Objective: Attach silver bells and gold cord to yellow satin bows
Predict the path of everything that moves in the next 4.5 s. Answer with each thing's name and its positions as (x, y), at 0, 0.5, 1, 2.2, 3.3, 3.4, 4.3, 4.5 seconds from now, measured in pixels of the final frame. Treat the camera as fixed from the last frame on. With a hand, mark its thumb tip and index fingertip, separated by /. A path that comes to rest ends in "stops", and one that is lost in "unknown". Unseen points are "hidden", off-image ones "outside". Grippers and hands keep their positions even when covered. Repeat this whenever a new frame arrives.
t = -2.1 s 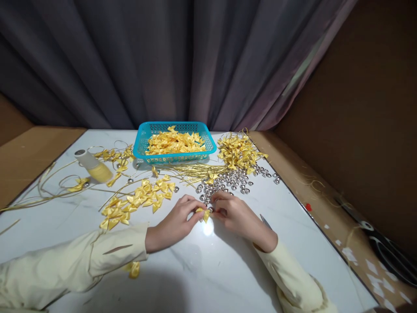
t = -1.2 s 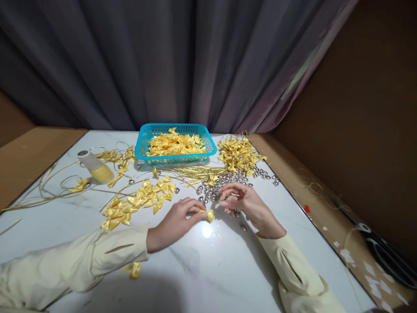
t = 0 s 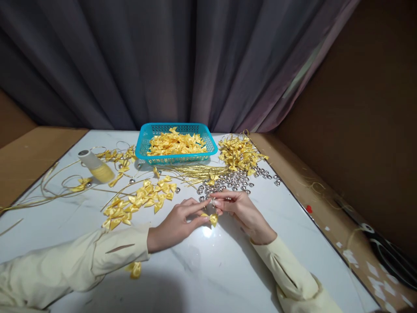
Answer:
thin gold cord: (212, 207) (209, 207) (207, 209) (211, 207) (213, 207) (213, 207) (214, 202) (219, 199)
left hand: (208, 217)/(213, 200) (210, 221)/(215, 199) (209, 219)/(213, 218) (207, 217)/(211, 208) (207, 214)/(211, 210) (206, 213)/(210, 209) (208, 217)/(211, 217) (208, 218)/(211, 222)
right hand: (213, 202)/(210, 196) (209, 201)/(207, 188) (206, 203)/(207, 204) (209, 200)/(210, 203) (213, 207)/(213, 208) (212, 205)/(212, 208) (221, 187)/(214, 183) (230, 184)/(225, 183)

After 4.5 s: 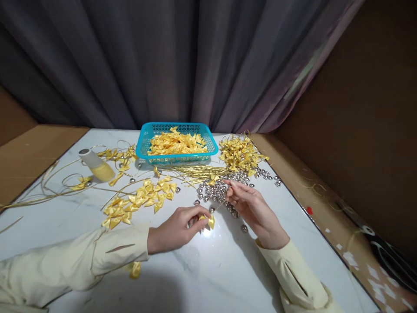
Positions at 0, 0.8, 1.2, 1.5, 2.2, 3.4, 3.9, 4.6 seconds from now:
yellow satin bow: (208, 221) (208, 226) (208, 224) (209, 228) (208, 227) (208, 223) (210, 213) (209, 203)
thin gold cord: (219, 199) (219, 216) (218, 215) (215, 214) (211, 212) (211, 209) (220, 200) (218, 220)
left hand: (208, 219)/(211, 222) (208, 224)/(212, 228) (209, 223)/(213, 223) (209, 226)/(216, 203) (208, 223)/(213, 201) (208, 221)/(215, 209) (210, 211)/(210, 212) (204, 203)/(206, 204)
right hand: (231, 184)/(226, 184) (228, 219)/(230, 230) (224, 217)/(229, 228) (221, 215)/(225, 227) (218, 210)/(218, 221) (217, 206)/(223, 210) (227, 192)/(223, 190) (230, 233)/(226, 229)

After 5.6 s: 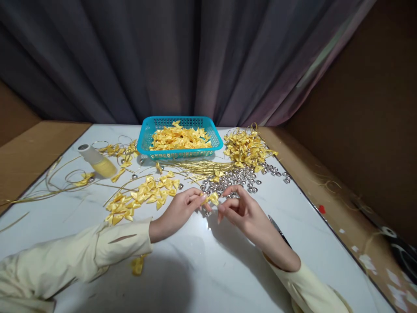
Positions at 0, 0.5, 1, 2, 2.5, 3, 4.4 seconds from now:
yellow satin bow: (211, 199) (211, 200) (211, 201) (211, 201) (211, 202) (211, 202) (225, 254)
thin gold cord: (218, 205) (218, 205) (218, 204) (219, 203) (220, 202) (219, 202) (221, 225)
left hand: (208, 196)/(207, 202) (209, 196)/(209, 204) (209, 198)/(209, 207) (210, 198)/(209, 206) (210, 201)/(209, 207) (207, 204)/(208, 208) (211, 251)/(221, 259)
right hand: (219, 205)/(225, 197) (218, 205)/(228, 203) (217, 207)/(227, 203) (218, 209)/(228, 204) (217, 210)/(229, 204) (212, 204)/(223, 205) (216, 193)/(234, 213)

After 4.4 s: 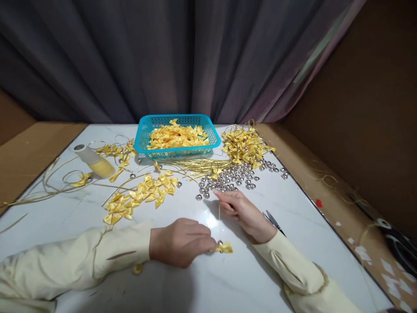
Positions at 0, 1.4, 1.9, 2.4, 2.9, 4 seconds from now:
yellow satin bow: (223, 249) (214, 201) (212, 203) (209, 197) (208, 194) (208, 191)
thin gold cord: (220, 221) hidden (226, 187) (215, 201) (223, 191) (207, 201)
small silver bell: (220, 243) (211, 210) (210, 212) (213, 206) (211, 205) hidden
left hand: (209, 247)/(220, 254) (209, 201)/(211, 203) (211, 201)/(210, 206) (209, 194)/(206, 199) (207, 190)/(204, 195) (205, 190)/(204, 194)
right hand: (214, 190)/(232, 209) (214, 189)/(231, 211) (232, 174)/(249, 197) (215, 201)/(239, 220) (226, 185)/(247, 205) (210, 205)/(223, 222)

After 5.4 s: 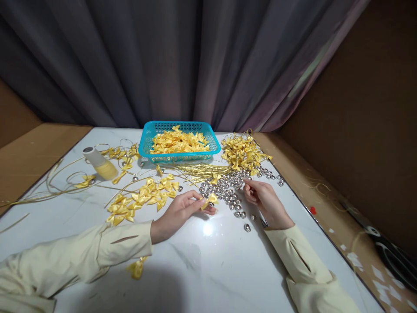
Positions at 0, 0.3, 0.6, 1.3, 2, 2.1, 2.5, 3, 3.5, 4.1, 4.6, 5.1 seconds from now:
yellow satin bow: (210, 201) (211, 203) (210, 201) (210, 201) (213, 204) (213, 205) (215, 210) (216, 214) (216, 212) (216, 215) (216, 211) (211, 210)
thin gold cord: (229, 190) (229, 191) (226, 198) (214, 204) hidden hidden hidden hidden hidden hidden (219, 202) (212, 206)
small silver bell: (211, 205) (212, 208) (211, 206) (211, 207) (213, 210) (213, 212) (214, 217) (215, 221) (215, 219) (215, 222) (214, 218) (212, 215)
left hand: (210, 199)/(205, 204) (209, 201)/(204, 207) (208, 200)/(204, 206) (210, 201)/(207, 207) (210, 204)/(210, 215) (210, 205)/(209, 216) (212, 209)/(210, 219) (214, 214)/(211, 224) (213, 211)/(211, 221) (215, 213)/(210, 228) (213, 210)/(210, 221) (212, 204)/(209, 217)
right hand: (242, 176)/(249, 192) (245, 178)/(247, 188) (234, 196)/(253, 209) (212, 203)/(213, 212) (215, 213)/(212, 210) (214, 211)/(215, 220) (220, 213)/(219, 223) (221, 210)/(218, 218) (220, 209)/(213, 215) (223, 218)/(218, 223) (223, 199)/(218, 203) (212, 203)/(220, 222)

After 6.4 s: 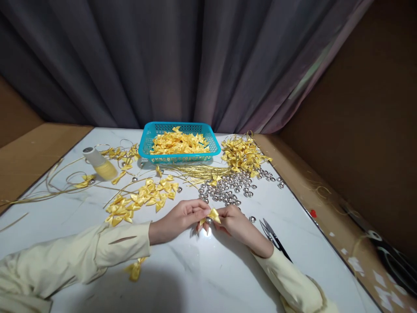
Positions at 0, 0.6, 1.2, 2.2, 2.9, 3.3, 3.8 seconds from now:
thin gold cord: hidden hidden hidden hidden (214, 202) (223, 198) (216, 205)
left hand: (213, 210)/(211, 217) (210, 207)/(206, 210) (208, 206)/(204, 212) (209, 207)/(205, 213) (210, 207)/(209, 209) (212, 212)/(212, 211) (203, 209)/(206, 207)
right hand: (216, 220)/(220, 231) (207, 218)/(213, 230) (205, 217)/(211, 227) (209, 216)/(217, 231) (216, 198)/(213, 208) (234, 185)/(227, 180) (224, 196)/(218, 194)

